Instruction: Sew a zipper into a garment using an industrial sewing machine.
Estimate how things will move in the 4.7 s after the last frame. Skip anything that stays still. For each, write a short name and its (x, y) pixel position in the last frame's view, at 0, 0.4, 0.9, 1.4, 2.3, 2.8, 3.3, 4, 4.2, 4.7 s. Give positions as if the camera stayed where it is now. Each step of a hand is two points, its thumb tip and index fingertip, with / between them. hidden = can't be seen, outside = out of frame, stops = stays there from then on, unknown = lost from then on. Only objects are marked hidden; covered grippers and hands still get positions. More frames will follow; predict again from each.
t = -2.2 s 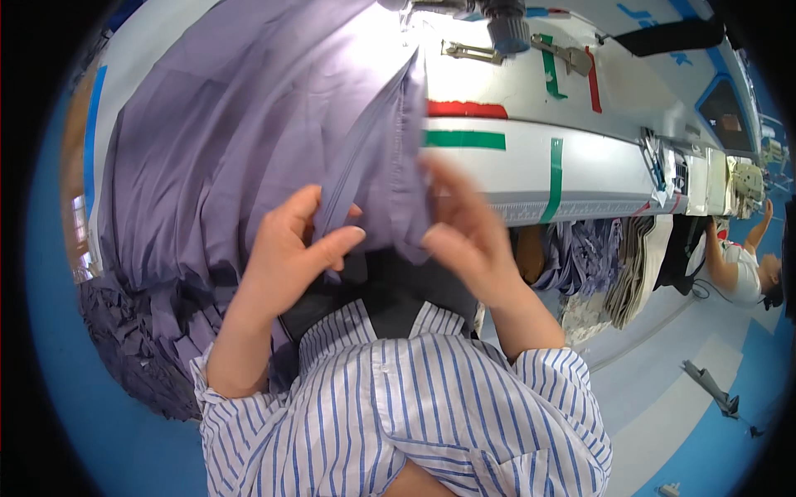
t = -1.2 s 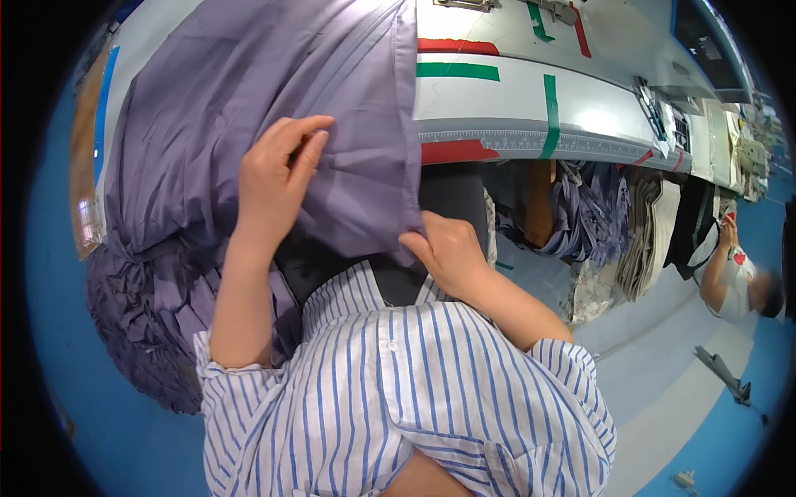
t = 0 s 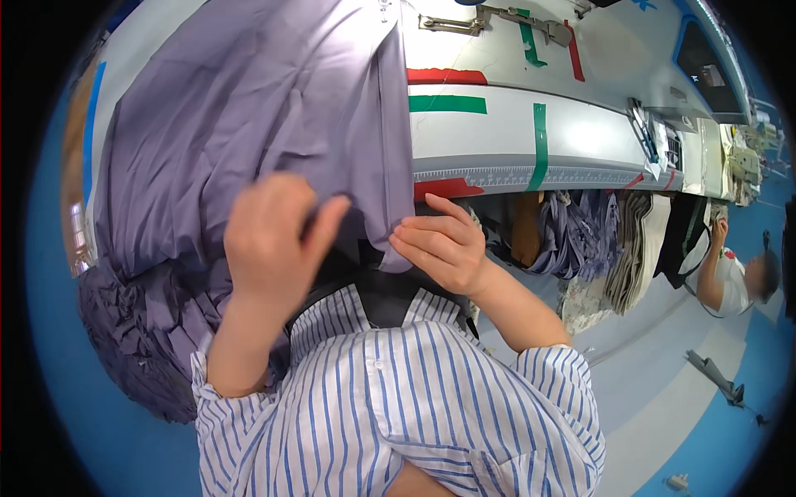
long purple zipper: (352, 106) (396, 126) (400, 130) (402, 135) (394, 118) (368, 150) (397, 138) (382, 150) (385, 151) (330, 114)
left hand: (344, 202)/(316, 211) (387, 267)/(383, 269) (348, 38)/(336, 34) outside (401, 259)/(423, 232) (355, 267)/(364, 250) (388, 270)/(406, 254) (376, 273)/(381, 262) (372, 267)/(382, 258) (203, 159)/(178, 140)
right hand: (403, 248)/(395, 242) (410, 255)/(407, 251) (421, 255)/(425, 255) (417, 246)/(416, 239) (407, 228)/(413, 222) (408, 243)/(402, 233) (412, 257)/(414, 256) (386, 211)/(376, 168) (406, 203)/(394, 180) (443, 180)/(452, 164)

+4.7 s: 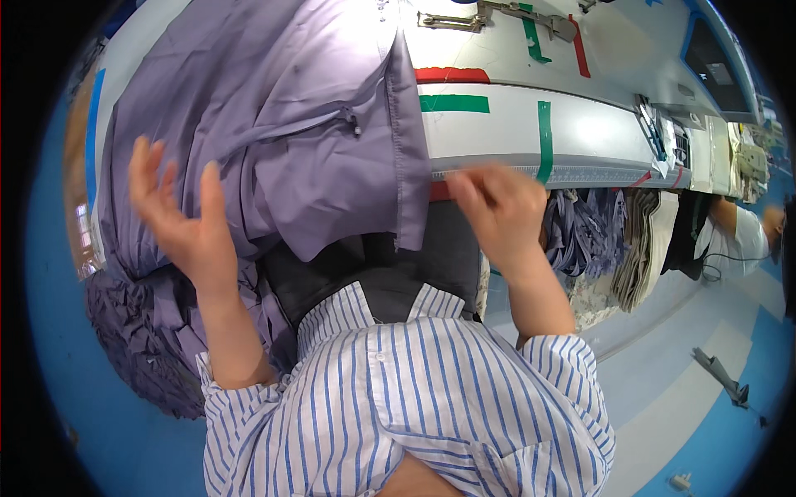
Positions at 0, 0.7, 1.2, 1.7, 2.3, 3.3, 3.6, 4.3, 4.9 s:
purple fabric garment panel: (274, 124) (262, 135) (259, 133) (260, 136) (248, 136) (266, 100) (267, 90) (240, 86) (254, 79)
long purple zipper: (333, 114) (333, 114) (333, 114) (385, 126) (397, 128) (385, 96) (383, 86) (383, 56) (384, 72)
left hand: (199, 166)/(173, 149) (405, 225)/(374, 231) (347, 208)/(356, 176) (403, 248)/(416, 229) (367, 141)/(364, 113) outside outside (384, 192)/(401, 84) (371, 200)/(394, 157)
right hand: (442, 180)/(452, 163) (376, 259)/(377, 265) (405, 228)/(391, 217) (408, 230)/(413, 227) (413, 230)/(423, 231) (404, 206)/(414, 205) (415, 193)/(411, 181) (405, 171)/(405, 161) (391, 225)/(390, 208)

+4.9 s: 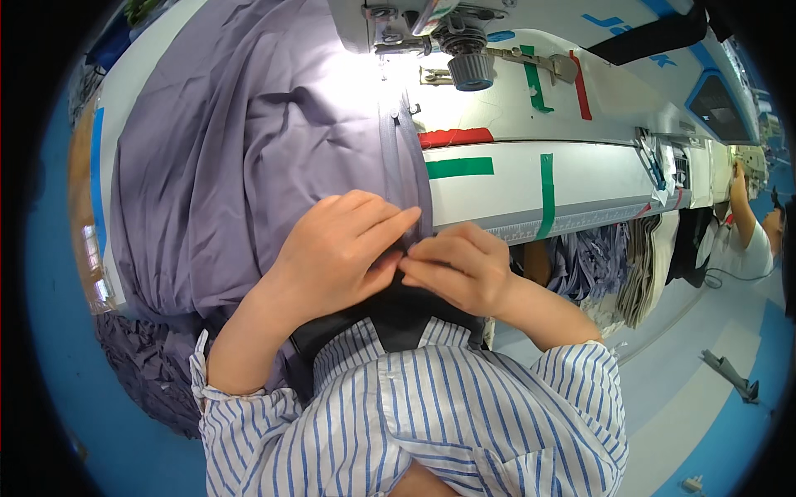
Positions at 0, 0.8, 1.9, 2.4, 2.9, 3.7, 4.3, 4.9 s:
purple fabric garment panel: (267, 143) (269, 148) (267, 170) (250, 161) (252, 146) (245, 134) (246, 141) (242, 130)
long purple zipper: (398, 143) (400, 151) (400, 155) (399, 156) (401, 144) (402, 130) (396, 113) (400, 110)
left hand: (387, 255)/(409, 216) (408, 252)/(416, 222) (397, 262)/(408, 246) (383, 174)/(394, 126) (378, 163)/(393, 126) (374, 139)/(391, 101) (385, 202)/(401, 158) (370, 175)/(393, 135)
right hand: (407, 278)/(406, 264) (412, 124)/(417, 109) (424, 253)/(422, 241) (434, 265)/(434, 257) (441, 253)/(437, 246) (444, 229)/(443, 219) (437, 208)/(429, 195) (429, 181)/(422, 169)

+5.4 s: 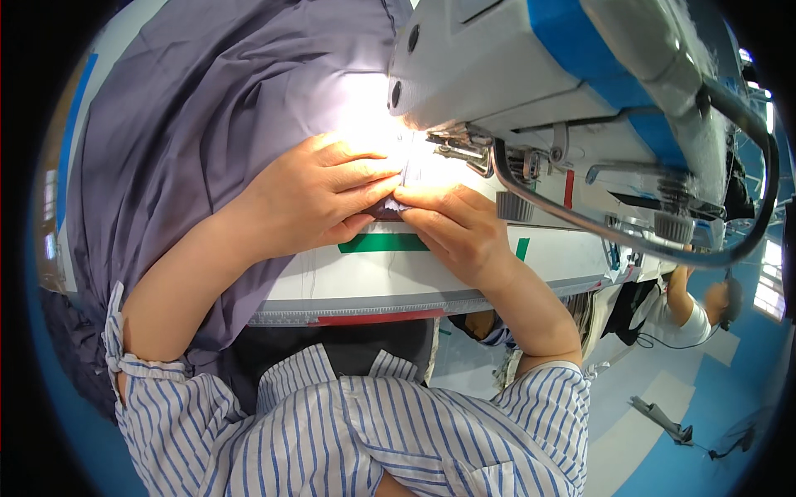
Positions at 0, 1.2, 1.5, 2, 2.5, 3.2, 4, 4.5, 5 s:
purple fabric garment panel: (230, 130) (226, 103) (223, 99) (211, 91) (187, 143) (181, 178) (149, 274) (232, 457) outside
long purple zipper: (405, 155) (389, 87) (389, 64) (395, 17) (380, 56) (315, 134) (271, 245) (352, 395) hidden
left hand: (361, 212)/(396, 178) (351, 168)/(375, 144) (355, 154)/(377, 132) (346, 159)/(365, 107) (344, 227)/(339, 143) (277, 283)/(283, 247) (190, 395)/(185, 377) outside unknown
right hand: (413, 221)/(408, 210) (415, 194)/(407, 173) (424, 194)/(417, 181) (440, 177)/(434, 168) (359, 195)/(338, 173) (361, 181)/(339, 159) (288, 309)/(289, 295) outside (342, 427)/(328, 406)

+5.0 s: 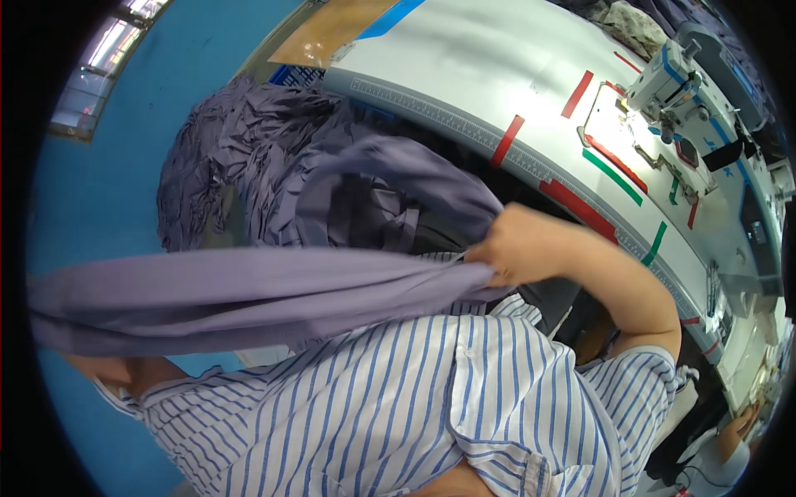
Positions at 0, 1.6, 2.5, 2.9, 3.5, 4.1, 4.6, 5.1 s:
purple fabric garment panel: (317, 280) (364, 201) (360, 184) (330, 197) (299, 211) (329, 214) (449, 257) (441, 257)
left hand: (112, 358)/(135, 362) (115, 157)/(120, 153) unknown
right hand: (487, 278)/(489, 254) (572, 250)/(541, 224) (595, 218)/(597, 185) (508, 337)/(508, 307) (375, 241)/(374, 232) (420, 242)/(404, 221) (635, 388)/(646, 369) (547, 357)/(557, 343)

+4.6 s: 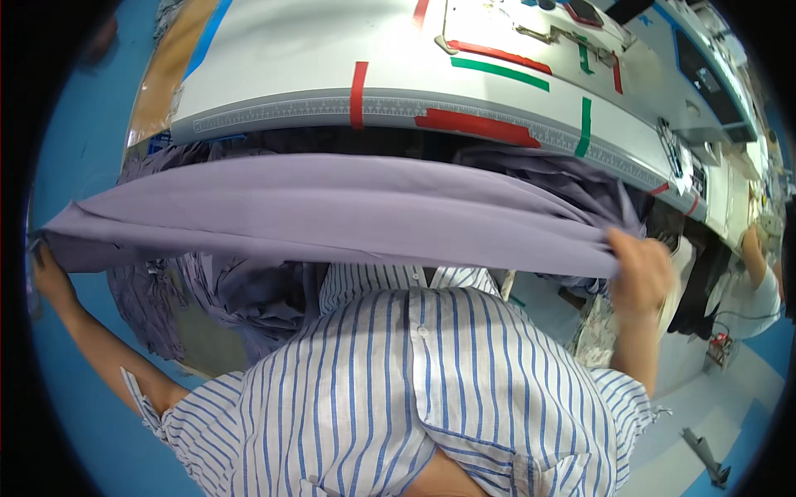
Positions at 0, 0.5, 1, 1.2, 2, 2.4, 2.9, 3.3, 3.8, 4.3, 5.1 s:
purple fabric garment panel: (342, 211) (354, 218) (358, 213) (397, 192) (535, 273) (535, 254) (584, 214) (474, 181) (526, 239) (417, 233) (414, 110)
long purple zipper: hidden hidden hidden hidden hidden (373, 297) (485, 258) (464, 272) (441, 287) (414, 180) (485, 66)
left hand: (49, 242)/(48, 234) (58, 201)/(59, 197) (63, 198)/(63, 191) (67, 168)/(67, 159) (483, 305)/(508, 290) (374, 286)/(347, 246) (469, 197)/(476, 177) (481, 249)/(484, 226) (415, 259)/(431, 240) (395, 198)/(409, 161) outside
right hand: (612, 253)/(612, 228) (512, 264)/(515, 247) (505, 235)/(499, 222) (567, 214)/(561, 197) (594, 263)/(593, 242) (626, 225)/(626, 207) (655, 230)/(645, 204) (536, 219)/(510, 155) (678, 221)/(662, 196) (517, 295)/(517, 281) (454, 223)/(451, 213)

